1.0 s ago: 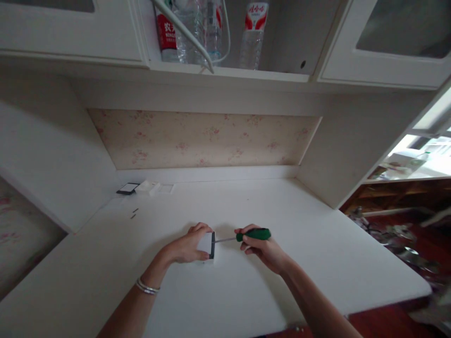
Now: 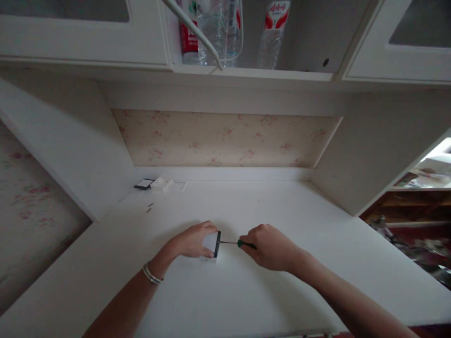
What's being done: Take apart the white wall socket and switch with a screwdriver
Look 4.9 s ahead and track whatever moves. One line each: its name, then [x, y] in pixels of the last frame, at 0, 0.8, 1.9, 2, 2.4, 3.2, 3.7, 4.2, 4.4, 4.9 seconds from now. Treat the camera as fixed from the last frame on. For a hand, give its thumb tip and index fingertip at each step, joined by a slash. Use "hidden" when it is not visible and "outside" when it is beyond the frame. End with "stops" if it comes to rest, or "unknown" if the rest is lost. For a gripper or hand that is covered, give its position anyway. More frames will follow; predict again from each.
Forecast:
green-handled screwdriver: [242, 244] [248, 250] [225, 241] [224, 241] [232, 241] [242, 247] [254, 253] [259, 248] [260, 244] [273, 241]
white switch rocker cover: [211, 242] [210, 240] [202, 241] [202, 241] [202, 240] [190, 228] [181, 222] [175, 204] [167, 204] [162, 207]
left hand: [213, 258]/[222, 234] [213, 254]/[218, 230] [201, 258]/[207, 231] [202, 260]/[210, 233] [203, 258]/[210, 237] [198, 241]/[198, 221] [186, 231]/[185, 216] [182, 208]/[178, 197] [171, 211]/[164, 201] [187, 232]/[188, 215]
right hand: [244, 246]/[247, 251] [251, 252]/[245, 254] [228, 242]/[234, 243] [227, 240]/[233, 242] [236, 241]/[241, 253] [243, 246]/[243, 256] [257, 256]/[252, 254] [259, 256]/[256, 249] [261, 257]/[263, 245] [288, 241]/[290, 238]

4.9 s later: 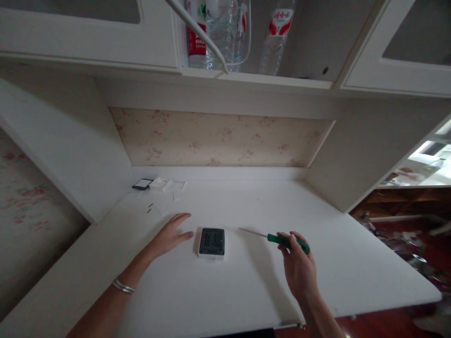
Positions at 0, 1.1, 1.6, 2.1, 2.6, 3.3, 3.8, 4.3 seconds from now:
green-handled screwdriver: [275, 238] [222, 215] [217, 211] [216, 206] [206, 202] [210, 202] stops
left hand: [191, 231]/[190, 215] [217, 245]/[212, 226] [215, 243]/[211, 223] stops
right hand: [290, 238]/[291, 235] [220, 201]/[223, 209] [216, 197]/[218, 204] [215, 194]/[218, 201] [198, 193]/[207, 193] [202, 196]/[213, 194] [203, 200]/[209, 199] [207, 209]/[201, 202]

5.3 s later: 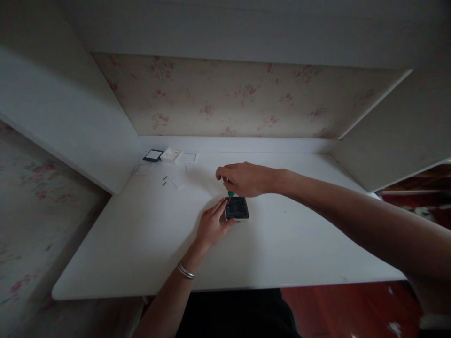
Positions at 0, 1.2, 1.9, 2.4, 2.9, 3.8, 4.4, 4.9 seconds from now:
green-handled screwdriver: [230, 191] [228, 189] [225, 189] [227, 187] [234, 188] [235, 192] [237, 195] [240, 191]
right hand: [227, 184]/[222, 181] [227, 195]/[221, 186] [229, 197]/[223, 186] [234, 195]/[220, 191] [231, 192]/[224, 185] [234, 196]/[226, 187] [237, 195]/[231, 194] [243, 192]/[233, 190]

